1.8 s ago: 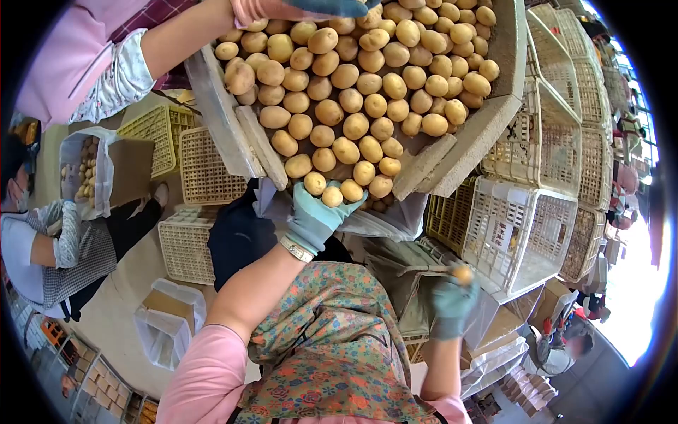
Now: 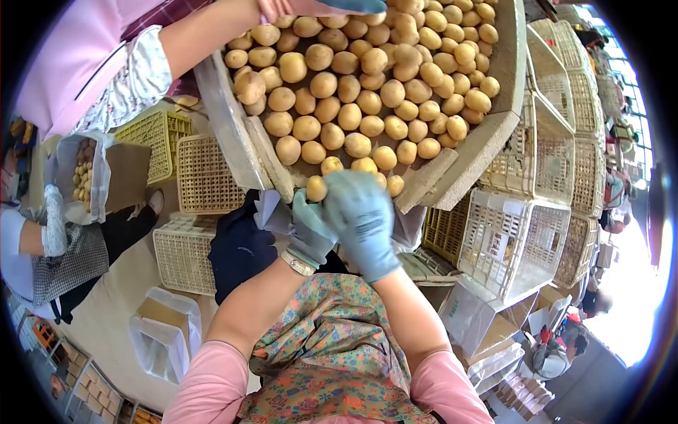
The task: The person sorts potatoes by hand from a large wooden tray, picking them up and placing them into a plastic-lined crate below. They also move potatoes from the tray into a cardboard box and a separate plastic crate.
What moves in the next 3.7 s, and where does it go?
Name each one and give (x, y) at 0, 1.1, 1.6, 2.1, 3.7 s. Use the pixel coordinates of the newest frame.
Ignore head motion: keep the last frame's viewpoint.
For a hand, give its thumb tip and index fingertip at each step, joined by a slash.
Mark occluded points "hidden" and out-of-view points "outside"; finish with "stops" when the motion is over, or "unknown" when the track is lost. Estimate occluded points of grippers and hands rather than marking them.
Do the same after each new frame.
yellow potato: hidden (355, 187) (348, 185) (358, 242) hidden
left hand: (309, 193)/(326, 178) (304, 183)/(338, 166) (302, 183)/(338, 170) (301, 183)/(347, 169) (309, 183)/(348, 164)
right hand: (327, 203)/(327, 187) (361, 240)/(360, 229) (350, 205)/(355, 172) (362, 255)/(362, 221) (373, 227)/(388, 198)

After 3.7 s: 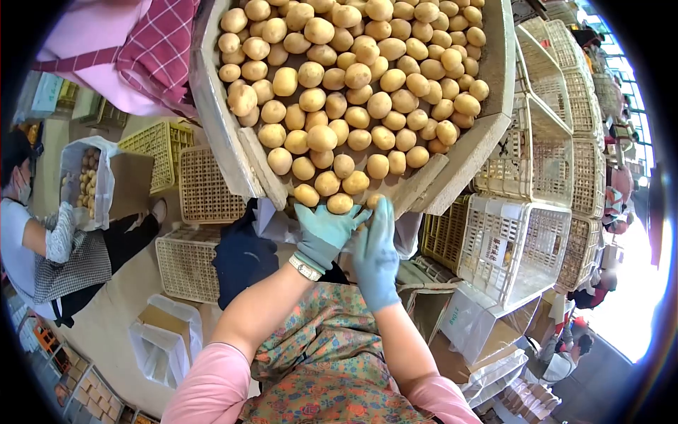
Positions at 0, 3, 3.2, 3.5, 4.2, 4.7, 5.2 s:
left hand: (301, 190)/(340, 172) (348, 207)/(338, 178) (301, 188)/(333, 174) (310, 198)/(339, 180) (302, 191)/(339, 183) (306, 195)/(348, 187) (310, 198)/(339, 188)
right hand: (364, 233)/(378, 204) (388, 273)/(395, 264) (415, 303)/(422, 297) (354, 246)/(359, 222) (404, 305)/(412, 299) (333, 221)/(355, 206) (351, 243)/(361, 216)

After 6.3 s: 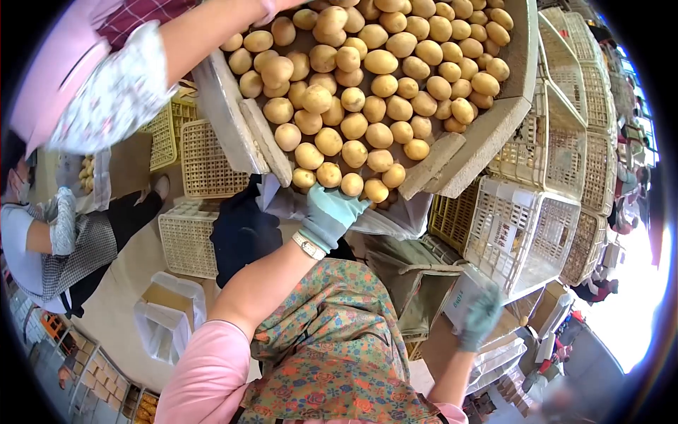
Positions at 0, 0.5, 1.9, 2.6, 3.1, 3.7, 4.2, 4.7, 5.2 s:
yellow potato: hidden hidden hidden hidden (368, 129) (366, 139) (362, 188) (409, 253) hidden
left hand: (333, 182)/(346, 165) (326, 177)/(331, 169) (298, 168)/(327, 155) (309, 171)/(335, 152) (325, 177)/(345, 172) (312, 169)/(342, 155) (304, 169)/(339, 167) (310, 164)/(343, 150) (357, 192)/(345, 165)
right hand: (500, 299)/(496, 282) (349, 170)/(339, 144) (376, 215)/(347, 192) (369, 218)/(365, 198) (364, 171)/(369, 146) (363, 155)/(369, 128) (386, 182)/(352, 167) (423, 249)/(413, 239) (329, 156)/(319, 124)

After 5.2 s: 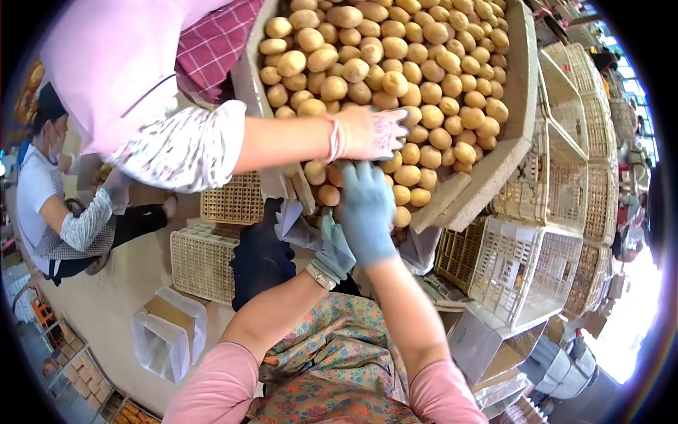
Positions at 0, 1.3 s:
left hand: (371, 227)/(361, 202) (319, 201)/(352, 191)
right hand: (350, 190)/(344, 160) (390, 251)/(372, 250)

